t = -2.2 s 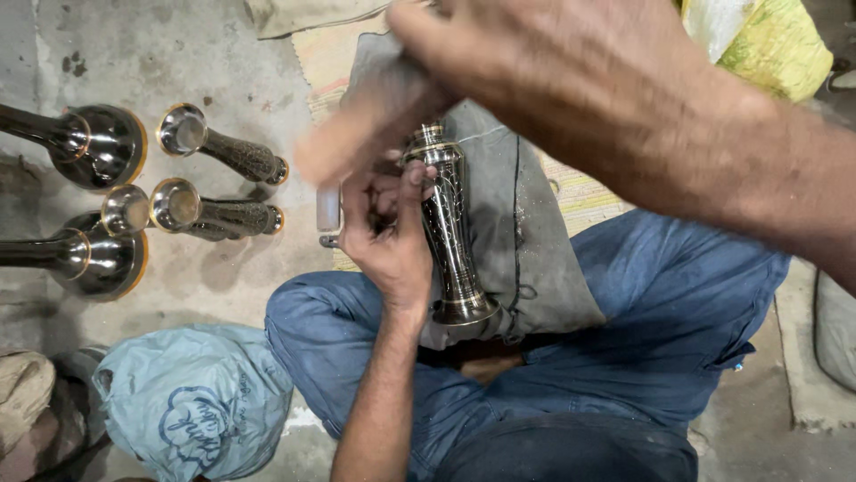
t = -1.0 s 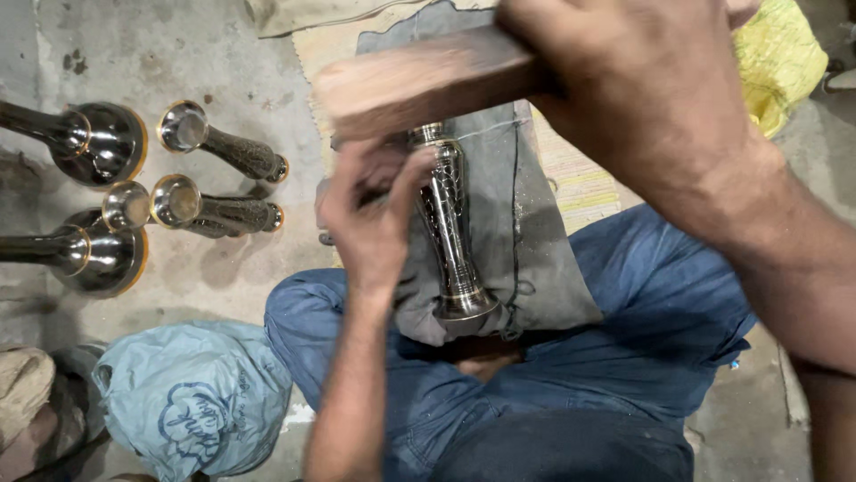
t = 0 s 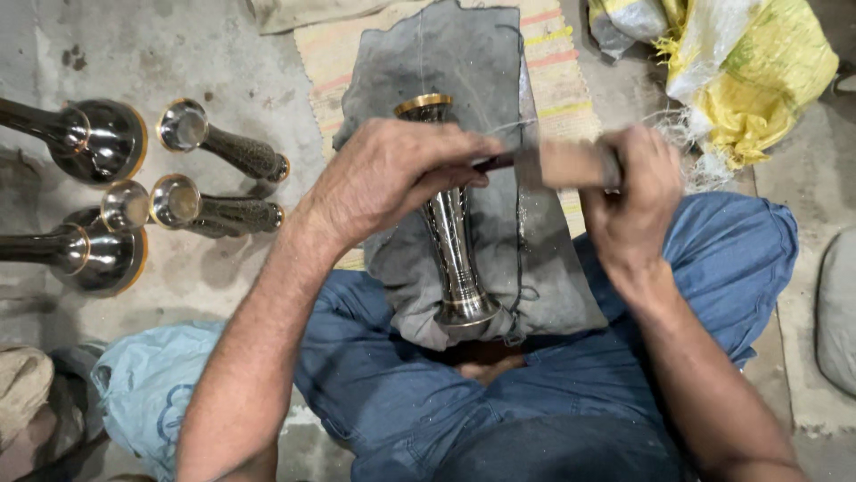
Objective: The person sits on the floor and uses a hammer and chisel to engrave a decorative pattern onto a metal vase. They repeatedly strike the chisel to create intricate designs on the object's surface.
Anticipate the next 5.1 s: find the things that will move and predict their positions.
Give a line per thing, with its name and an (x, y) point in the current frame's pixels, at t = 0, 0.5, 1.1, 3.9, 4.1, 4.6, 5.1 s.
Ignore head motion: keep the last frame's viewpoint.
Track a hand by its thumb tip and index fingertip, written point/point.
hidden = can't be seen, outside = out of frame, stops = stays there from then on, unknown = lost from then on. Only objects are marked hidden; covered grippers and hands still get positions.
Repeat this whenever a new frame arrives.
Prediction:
wooden block mallet: (578, 166) (614, 133) (606, 132) (463, 21) (493, 51) (556, 49) (539, 99)
small metal chisel: (492, 162) (458, 123) (482, 161) (421, 127) (433, 130) (433, 132) (446, 150)
left hand: (477, 183)/(498, 146) (451, 157)/(456, 107) (461, 181)/(479, 141) (432, 159)/(417, 122) (438, 162)/(424, 127) (432, 159)/(436, 120) (438, 172)/(444, 130)
right hand: (584, 154)/(613, 153) (587, 147)/(614, 136) (600, 110)/(623, 103) (544, 46)/(563, 25) (556, 54)/(574, 33) (586, 65)/(603, 32) (576, 73)/(590, 58)

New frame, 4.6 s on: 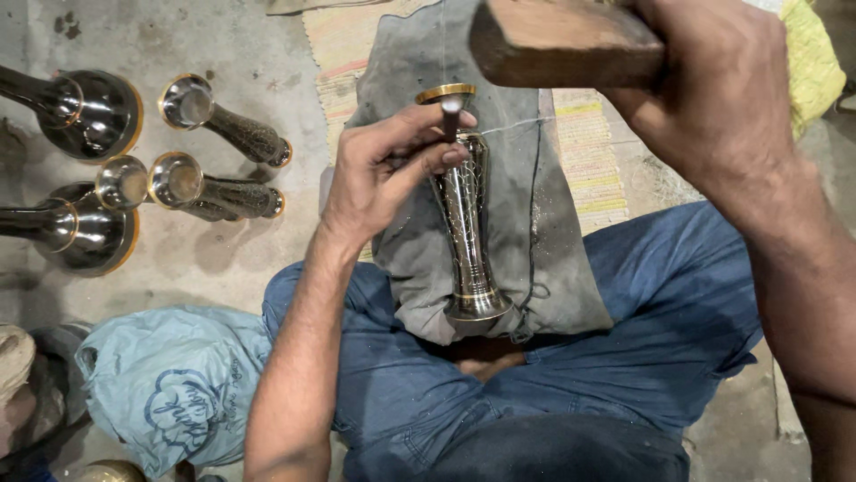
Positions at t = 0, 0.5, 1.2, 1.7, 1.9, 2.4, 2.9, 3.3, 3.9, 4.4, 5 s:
wooden block mallet: (582, 47) (560, 96) (428, 54) (399, 78) (389, 87) (484, 104) (474, 102) (466, 104) (576, 93) (612, 81) (496, 7)
small metal chisel: (451, 123) (463, 143) (411, 141) (392, 150) (364, 158) (369, 168) (373, 165) (398, 128) (496, 110) (498, 110) (426, 110)
left hand: (448, 151)/(456, 111) (453, 165)/(463, 122) (420, 148)/(407, 122) (409, 151)/(387, 142) (374, 154)/(362, 147) (382, 163)/(365, 158) (387, 161)/(371, 151) (415, 141)/(393, 109) (491, 140)/(496, 86) (488, 142)/(493, 96) (444, 135)/(419, 102)
right hand: (611, 65)/(633, 32) (600, 72)/(617, 58) (517, 19)/(539, 3) unknown

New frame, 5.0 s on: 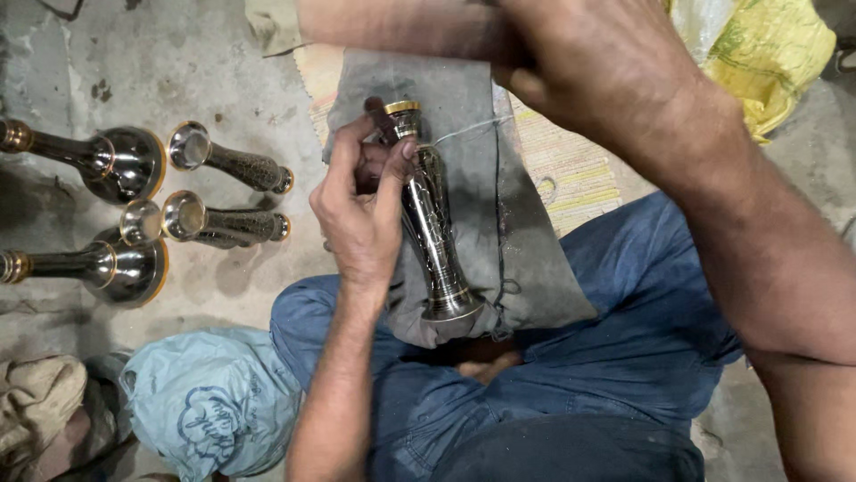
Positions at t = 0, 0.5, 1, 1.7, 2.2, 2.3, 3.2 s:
wooden block mallet: (428, 27) (397, 107) (378, 125) (561, 29) (538, 102) (568, 101) hidden
small metal chisel: (387, 127) (373, 175) (346, 168) (410, 122) (440, 136) (447, 138) (380, 147)
left hand: (406, 149)/(379, 121) (397, 169)/(371, 162) (362, 169)/(338, 154) (421, 147)/(410, 104) (441, 165)/(438, 112) (441, 169)/(440, 120) (398, 161)/(382, 135)
right hand: (503, 56)/(503, 19) (442, 130)/(451, 69) (397, 168)/(410, 90) (548, 85)/(574, 42) (579, 110)/(596, 94) (577, 117)/(597, 94) unknown

